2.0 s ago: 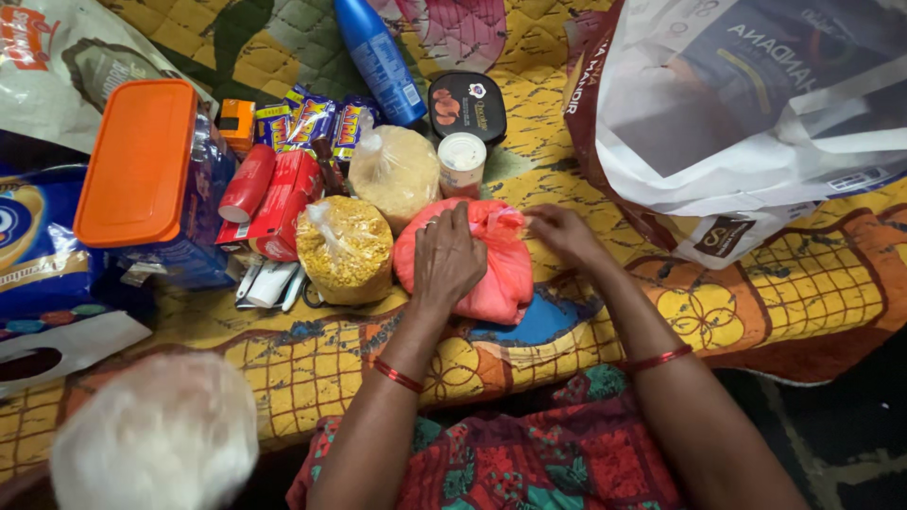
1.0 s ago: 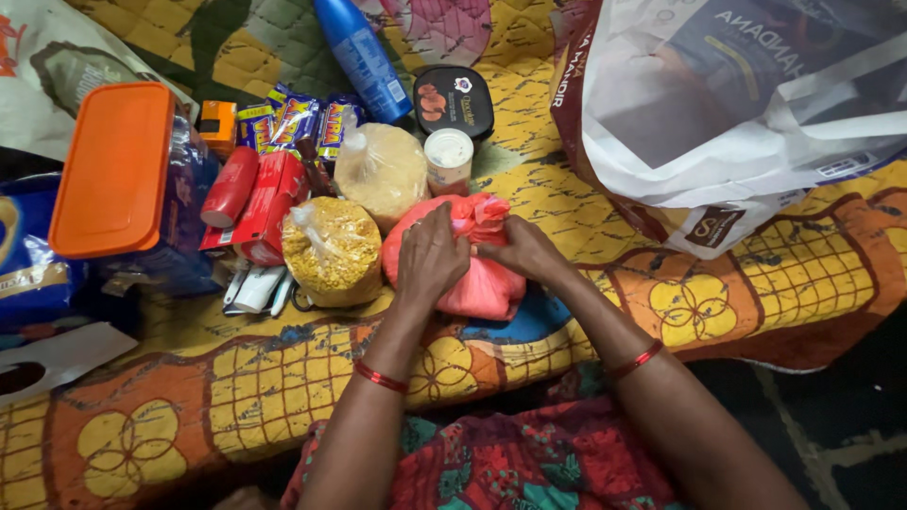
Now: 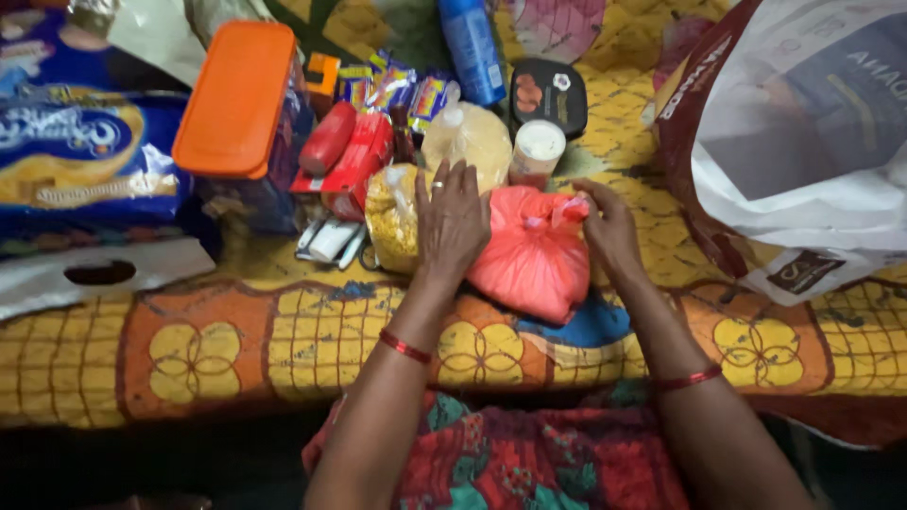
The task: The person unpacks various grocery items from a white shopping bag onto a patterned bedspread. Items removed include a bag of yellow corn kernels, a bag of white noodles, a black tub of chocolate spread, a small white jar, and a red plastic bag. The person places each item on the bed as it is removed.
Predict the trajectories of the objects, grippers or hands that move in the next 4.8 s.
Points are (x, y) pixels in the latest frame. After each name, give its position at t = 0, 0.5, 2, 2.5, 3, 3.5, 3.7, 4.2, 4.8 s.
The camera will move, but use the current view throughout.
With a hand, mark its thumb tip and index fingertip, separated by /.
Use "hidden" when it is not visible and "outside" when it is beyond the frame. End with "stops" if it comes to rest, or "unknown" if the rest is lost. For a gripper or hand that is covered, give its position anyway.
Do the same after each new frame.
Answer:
small white-lidded jar: (537, 150) (537, 150) (537, 150) (537, 150) (537, 150) (537, 150) (537, 150) (538, 141) (579, 176)
round knotted red plastic bag: (527, 252) (556, 234) (560, 219) (560, 219) (560, 219) (560, 219) (560, 219) hidden hidden
left hand: (487, 196)/(468, 168) (538, 218)/(547, 181) (628, 268)/(627, 248) (625, 272)/(628, 256) (615, 266)/(604, 219) (612, 220)/(615, 196) (597, 219)/(597, 187) (555, 170)/(537, 125) (587, 196)/(583, 149)
right hand: (583, 207)/(575, 189) (584, 218)/(573, 189) (718, 222)/(729, 221) (664, 222)/(666, 218) (614, 256)/(606, 236) (555, 261)/(561, 251) (588, 237)/(588, 229) (593, 233)/(592, 229) (588, 234)/(610, 195)

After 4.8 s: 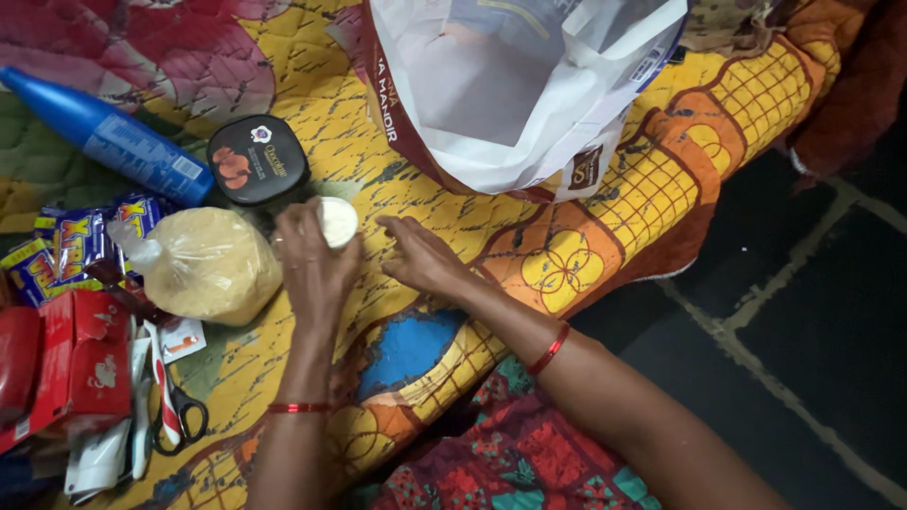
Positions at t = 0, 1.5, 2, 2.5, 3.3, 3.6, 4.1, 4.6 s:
small white-lidded jar: (333, 225) (403, 224) (408, 220) (417, 212) (389, 226) (354, 247) (290, 285) (255, 317)
left hand: (355, 238)/(316, 200) (424, 240)/(374, 197) (423, 238)/(387, 198) (430, 239)/(395, 215) (411, 250)/(393, 222) (375, 268)/(349, 245) (295, 303)/(281, 295) (255, 340)/(235, 318)
right hand: (384, 267)/(381, 217) (412, 268)/(412, 201) (412, 263)/(406, 199) (416, 256)/(418, 198) (398, 262)/(390, 206) (373, 285)/(359, 221) (310, 331)/(297, 255) (277, 353)/(269, 282)

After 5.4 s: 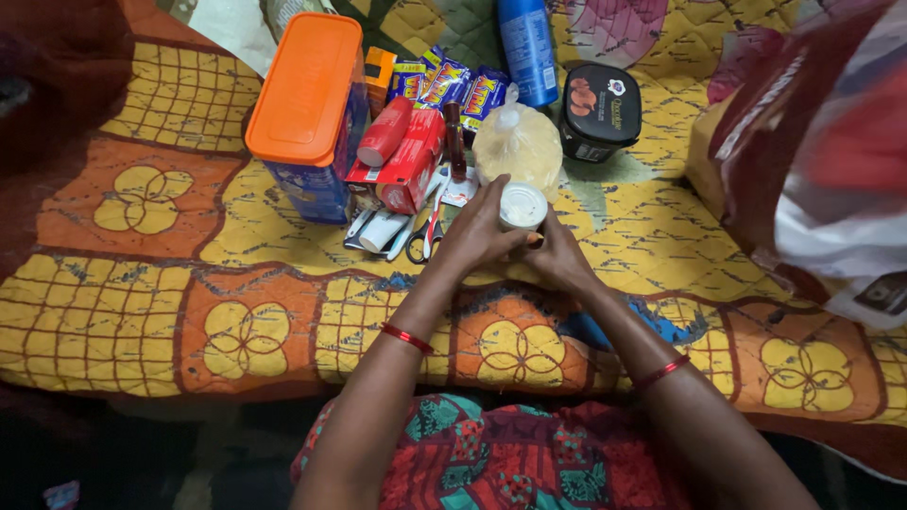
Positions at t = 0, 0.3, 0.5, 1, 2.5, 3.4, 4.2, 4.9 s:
left hand: (531, 237)/(502, 172) (536, 237)/(504, 172) (536, 239)/(504, 175) (527, 243)/(512, 190) (510, 245)/(505, 207) (456, 232)/(451, 213) (501, 249)/(492, 241) (498, 256)/(484, 221)
right hand: (508, 248)/(529, 196) (508, 249)/(530, 194) (507, 249)/(528, 196) (497, 264)/(530, 199) (512, 256)/(543, 201) (508, 258)/(542, 202) (505, 257)/(541, 203) (532, 251)/(532, 218)

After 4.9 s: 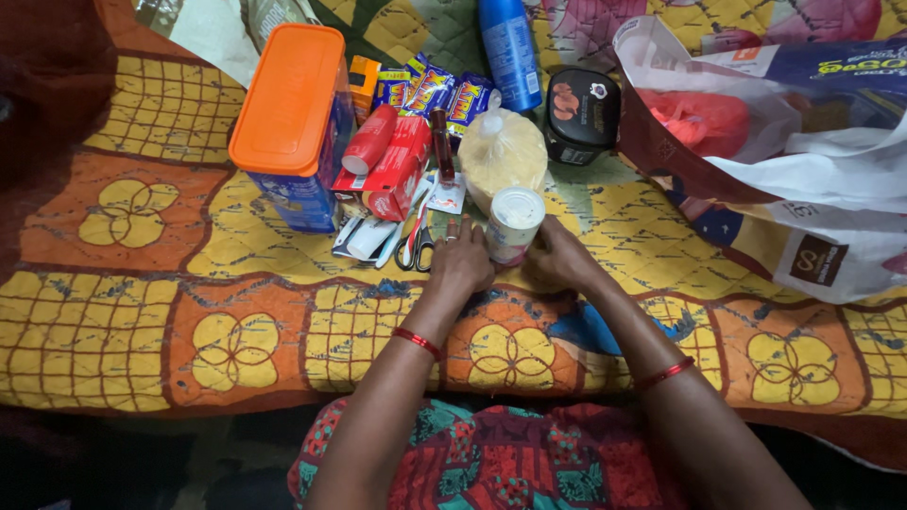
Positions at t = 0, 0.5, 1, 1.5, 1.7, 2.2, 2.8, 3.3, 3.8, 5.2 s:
small white-lidded jar: (513, 224) (511, 223) (511, 223) (511, 223) (511, 223) (511, 223) (511, 224) (521, 216) (540, 213) (503, 207)
large white shopping bag: (777, 162) (777, 162) (777, 162) (777, 162) (777, 162) (777, 162) (777, 162) (777, 162) (777, 162) (860, 140)
left hand: (489, 259)/(474, 224) (479, 263)/(466, 238) (475, 256)/(459, 225) (482, 270)/(469, 255) (481, 255)/(463, 234) (479, 261)/(464, 245) (502, 271)/(473, 229) (523, 252)/(500, 206) (555, 234)/(518, 171) (712, 176)/(709, 123)
right hand: (522, 252)/(522, 220) (540, 257)/(545, 242) (540, 256)/(547, 243) (541, 258)/(547, 244) (540, 257)/(547, 243) (541, 262)/(547, 246) (541, 260)/(546, 242) (510, 258)/(533, 204) (527, 245)/(554, 197) (750, 154)/(753, 134)

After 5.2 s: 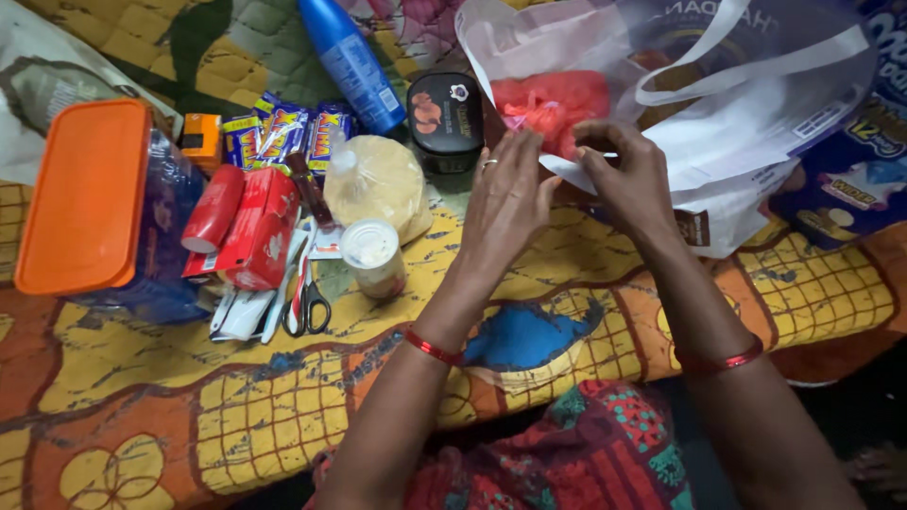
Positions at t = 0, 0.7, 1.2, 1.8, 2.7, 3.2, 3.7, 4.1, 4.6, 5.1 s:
small knotted red plastic bag: (550, 108) (539, 110) (536, 111) (537, 113) (542, 113) (555, 107) (561, 109) (568, 108) (571, 107) (575, 109)
large white shopping bag: (666, 120) (645, 112) (640, 110) (638, 109) (646, 106) (654, 104) (654, 103) (657, 96) (662, 96) (670, 93)
left hand: (554, 181)/(533, 131) (552, 184)/(537, 144) (552, 186)/(532, 145) (546, 190)/(528, 150) (545, 189)/(526, 150) (540, 184)/(523, 148) (543, 184)/(524, 145) (541, 186)/(522, 148) (540, 188)/(522, 148) (539, 184)/(516, 140)
right hand: (581, 151)/(580, 130) (536, 153)/(546, 89) (544, 150)/(546, 100) (540, 144)/(560, 115) (571, 110)/(580, 94) (580, 90)/(597, 82) (594, 86)/(610, 76) (604, 79)/(622, 72) (610, 71)/(625, 68) (613, 76)/(631, 75)

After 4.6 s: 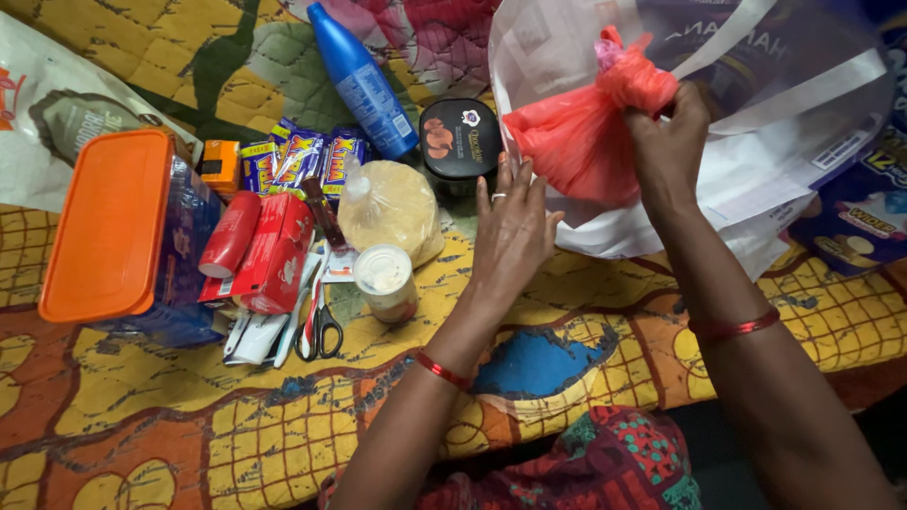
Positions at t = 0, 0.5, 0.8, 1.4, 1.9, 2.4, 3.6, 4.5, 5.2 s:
small knotted red plastic bag: (588, 133) (592, 137) (599, 144) (584, 166) (537, 210) (505, 252) (474, 316) (398, 361) (327, 384)
large white shopping bag: (685, 130) (693, 129) (699, 130) (679, 149) stops
left hand: (557, 218)/(539, 177) (556, 213)/(532, 169) (555, 203)/(524, 161) (543, 210)/(490, 153) (504, 249)/(452, 194) (484, 292)/(434, 225) (454, 350)/(428, 293) (385, 399)/(367, 348) (303, 421)/(290, 382)
right hand: (630, 102)/(646, 99) (634, 108)/(652, 107) (644, 109)/(664, 106) (636, 134)/(657, 133) (573, 187)/(587, 175) (535, 231)/(542, 216) (490, 305)/(496, 289) (410, 362)/(415, 341) (329, 383)/(330, 352)

